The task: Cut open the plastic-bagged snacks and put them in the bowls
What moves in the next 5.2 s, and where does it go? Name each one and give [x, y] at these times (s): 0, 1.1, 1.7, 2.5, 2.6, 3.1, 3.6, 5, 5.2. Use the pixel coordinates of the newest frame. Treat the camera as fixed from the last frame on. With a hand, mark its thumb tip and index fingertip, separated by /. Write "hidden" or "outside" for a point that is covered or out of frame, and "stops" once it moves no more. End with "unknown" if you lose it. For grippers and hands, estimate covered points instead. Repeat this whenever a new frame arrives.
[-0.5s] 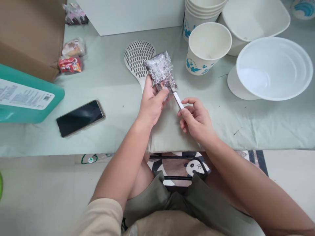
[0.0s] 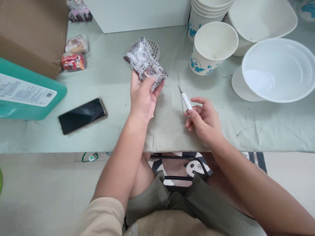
white utility knife: [189, 106] hidden [213, 112] stops
brown cocoa snack packets: [146, 67] [193, 114] [181, 96] [183, 88] [185, 89] [184, 92] [179, 90] [181, 88] [184, 93]
clear plastic wrap: [145, 62] [201, 111] [183, 86] [181, 75] [182, 75] [182, 80] [177, 79] [180, 80] [181, 80]
left hand: [156, 76]/[146, 56] [199, 118]/[195, 110] [187, 96]/[186, 91] [190, 86]/[188, 85] [195, 90]/[191, 84] [190, 86]/[186, 85] [175, 77]/[182, 82] [178, 84]/[183, 85] [181, 87]/[187, 89]
right hand: [188, 109]/[188, 103] [222, 98]/[222, 105] [190, 121]/[187, 124] [188, 114]/[194, 118] [187, 112]/[192, 116] [190, 113]/[192, 120] [197, 111]/[200, 109] [188, 124]/[189, 129] [188, 130]/[190, 131]

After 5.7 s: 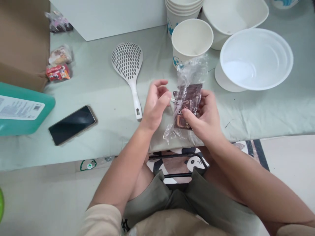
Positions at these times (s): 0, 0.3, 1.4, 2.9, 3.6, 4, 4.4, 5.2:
brown cocoa snack packets: [188, 106] [187, 107] [190, 108] [181, 115] [188, 108] [220, 72] [276, 48] [233, 66]
clear plastic wrap: [184, 97] [181, 99] [173, 106] [157, 116] [146, 106] [145, 98] [151, 101] [153, 102]
left hand: [173, 90]/[170, 86] [176, 95]/[170, 102] [149, 75]/[160, 92] [133, 81]/[148, 93] [118, 74]/[128, 81] [127, 73]/[137, 84] [135, 77]/[144, 86] [138, 78]/[143, 86]
right hand: [181, 110]/[190, 95] [181, 110]/[189, 96] [194, 107]/[192, 93] [181, 110]/[169, 111] [181, 110]/[179, 104] [203, 84]/[218, 68] [258, 67]/[282, 34] [257, 81]/[280, 63]

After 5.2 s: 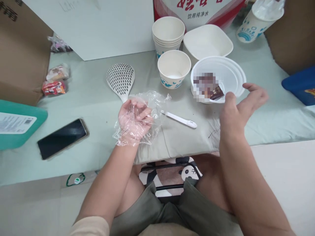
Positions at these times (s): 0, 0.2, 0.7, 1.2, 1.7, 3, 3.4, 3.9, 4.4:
clear plastic wrap: [142, 118] [140, 121] [148, 128] [168, 108] [166, 113] [150, 128] [145, 126] [147, 132] [152, 130]
left hand: [129, 97]/[132, 106] [135, 97]/[139, 109] [136, 101]/[138, 113] [145, 101]/[153, 105] [125, 91]/[140, 98] [126, 105]/[128, 113] [125, 103]/[127, 112] [131, 117]/[127, 124] [133, 115]/[126, 122]
right hand: [228, 101]/[243, 88] [205, 107]/[210, 96] [181, 106]/[173, 113] [207, 95]/[191, 98] [216, 96]/[195, 97] [192, 99]/[190, 107] [174, 115]/[176, 104] [172, 121]/[172, 113] [184, 108]/[188, 107]

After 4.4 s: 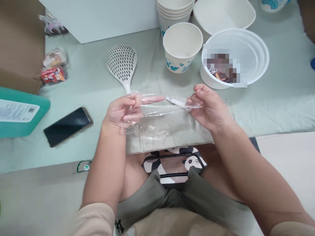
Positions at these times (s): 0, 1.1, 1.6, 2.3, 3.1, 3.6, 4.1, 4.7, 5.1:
clear plastic wrap: [157, 116] [163, 111] [160, 98] [163, 102] [163, 101] [161, 97] [164, 102] [165, 105] [164, 101]
right hand: [193, 89]/[197, 90] [201, 85]/[200, 84] [190, 90]/[183, 98] [198, 93]/[210, 80] [196, 95]/[197, 92] [188, 104]/[189, 91] [198, 94]/[198, 99] [192, 92]/[195, 97] [198, 91]/[199, 90]

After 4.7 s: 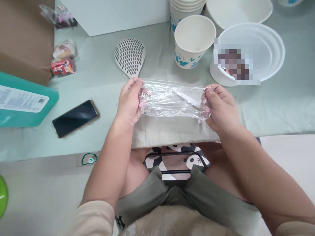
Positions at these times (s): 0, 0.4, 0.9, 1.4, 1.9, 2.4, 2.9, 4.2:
clear plastic wrap: [173, 100] [173, 94] [171, 92] [164, 87] [154, 84] [152, 98] [156, 99] [171, 88]
left hand: [143, 75]/[142, 85] [155, 88]/[147, 91] [148, 78]/[141, 84] [141, 73]/[135, 78] [133, 68]/[125, 76] [124, 69]/[136, 86] unknown
right hand: [203, 87]/[205, 93] [211, 84]/[209, 85] [193, 97]/[198, 90] [182, 109]/[188, 93] [187, 106]/[191, 93] [185, 105]/[186, 92] [179, 114]/[180, 111] [190, 105]/[198, 97]

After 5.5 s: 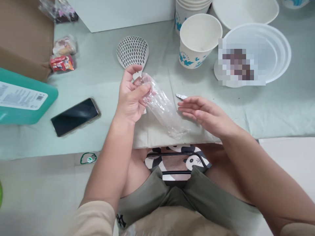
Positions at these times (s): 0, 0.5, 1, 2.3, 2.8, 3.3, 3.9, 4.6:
clear plastic wrap: [161, 106] [168, 114] [167, 112] [206, 127] [199, 145] [192, 130] [202, 125] [196, 120]
left hand: [154, 84]/[138, 70] [165, 89]/[147, 68] [160, 82]/[146, 67] [194, 141]/[189, 144] [214, 163]/[212, 172] unknown
right hand: [187, 114]/[183, 103] [172, 148]/[170, 149] [171, 156]/[165, 159] [209, 130]/[191, 111] [195, 123]/[184, 118] [199, 137]/[206, 145] [198, 139]/[199, 146] [197, 129]/[201, 138]

